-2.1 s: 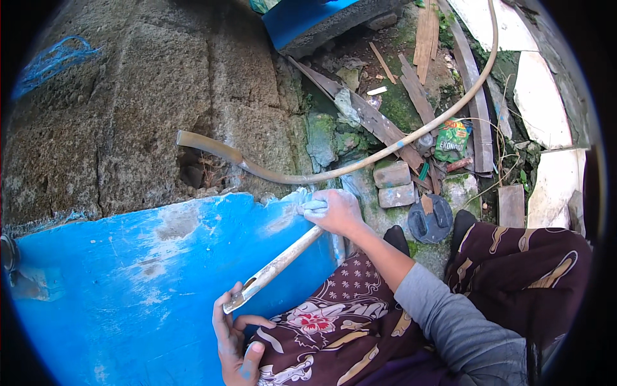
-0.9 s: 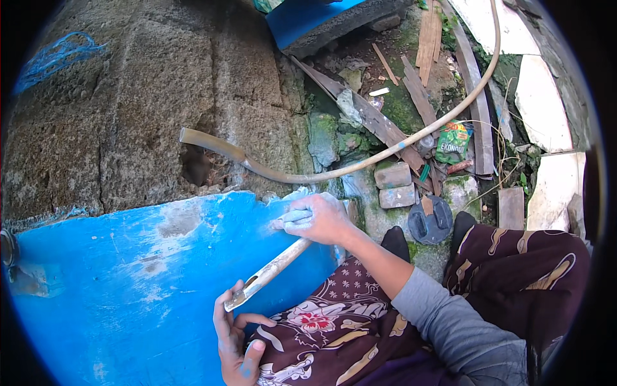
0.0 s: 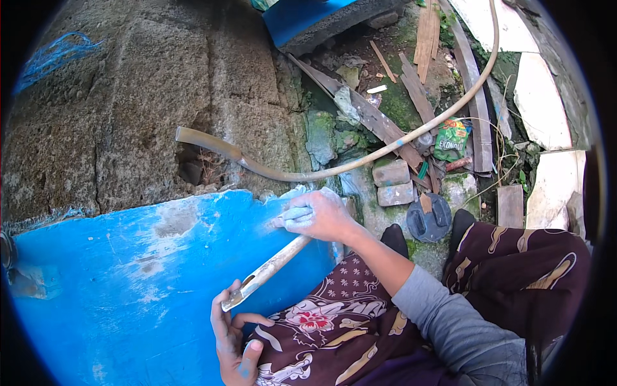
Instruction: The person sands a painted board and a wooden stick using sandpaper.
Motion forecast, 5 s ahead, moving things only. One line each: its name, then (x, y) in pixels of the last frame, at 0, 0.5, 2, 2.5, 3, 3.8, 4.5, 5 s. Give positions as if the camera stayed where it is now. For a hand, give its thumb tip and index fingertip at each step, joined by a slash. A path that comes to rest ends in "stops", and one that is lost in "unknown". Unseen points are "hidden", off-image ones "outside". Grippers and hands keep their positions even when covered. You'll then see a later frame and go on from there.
small folded piece of sandpaper: (278, 222) (265, 227) (281, 222) (284, 218) (279, 223) (298, 214) (275, 229) (285, 227)
right hand: (289, 224)/(295, 208) (274, 229)/(284, 218) (287, 228)/(294, 213) (291, 224)/(300, 210) (292, 226)/(298, 211) (298, 217)/(307, 208) (280, 234)/(287, 221) (286, 230)/(293, 217)

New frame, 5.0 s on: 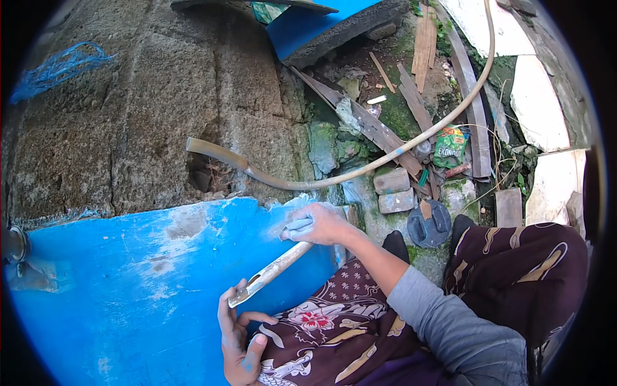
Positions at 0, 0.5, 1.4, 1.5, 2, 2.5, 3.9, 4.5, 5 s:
small folded piece of sandpaper: (285, 234) (303, 222) (289, 227) (296, 222) (286, 227) (278, 231) (273, 233) (276, 236) (269, 239)
right hand: (287, 236)/(294, 224) (296, 231)/(303, 217) (288, 230)/(297, 218) (295, 227)/(305, 217) (289, 233)/(295, 220) (287, 236)/(296, 221) (282, 232)/(293, 224) (282, 239)/(287, 229) (279, 241)/(287, 225)

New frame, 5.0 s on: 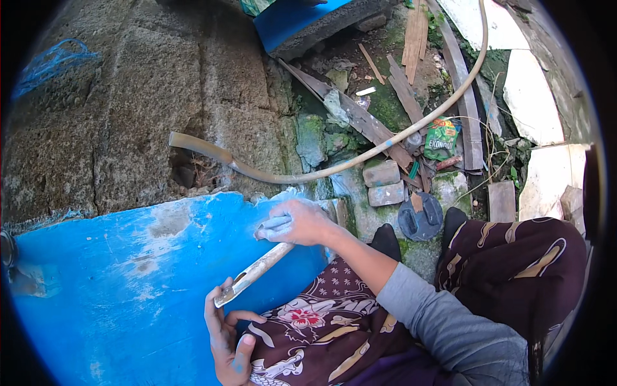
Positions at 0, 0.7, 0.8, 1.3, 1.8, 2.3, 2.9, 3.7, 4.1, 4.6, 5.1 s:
small folded piece of sandpaper: (259, 234) (291, 212) (290, 213) (283, 214) (274, 220) (268, 223) (259, 233) (287, 213) stops
right hand: (269, 235)/(277, 219) (288, 219)/(298, 209) (287, 220)/(297, 209) (286, 222)/(295, 209) (282, 226)/(290, 214) (277, 225)/(286, 213) (268, 235)/(277, 223) (287, 219)/(296, 209) (284, 220)/(293, 208) (289, 217)/(299, 212) (287, 220)/(297, 212)

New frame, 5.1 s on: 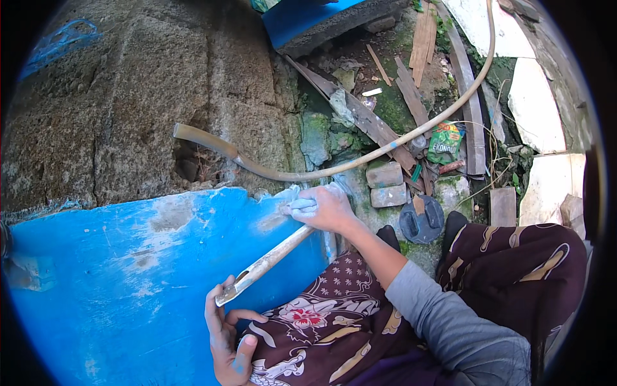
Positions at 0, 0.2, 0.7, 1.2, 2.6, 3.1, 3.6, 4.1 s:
small folded piece of sandpaper: (284, 209) (259, 232) (265, 226) (268, 223) (278, 214) (294, 208) (299, 210) (266, 200)
left hand: (257, 332)/(213, 282) (254, 333)/(210, 283) (252, 332)/(210, 284) (255, 333)/(210, 283) (256, 333)/(212, 282) (258, 330)/(213, 281) (256, 329)/(213, 282) (270, 303)/(229, 255)
right hand: (287, 218)/(297, 209) (267, 236)/(274, 220) (271, 230)/(279, 216) (271, 227)/(280, 217) (280, 219)/(291, 208) (290, 213)/(301, 204) (295, 211)/(307, 205) (265, 206)/(291, 210)

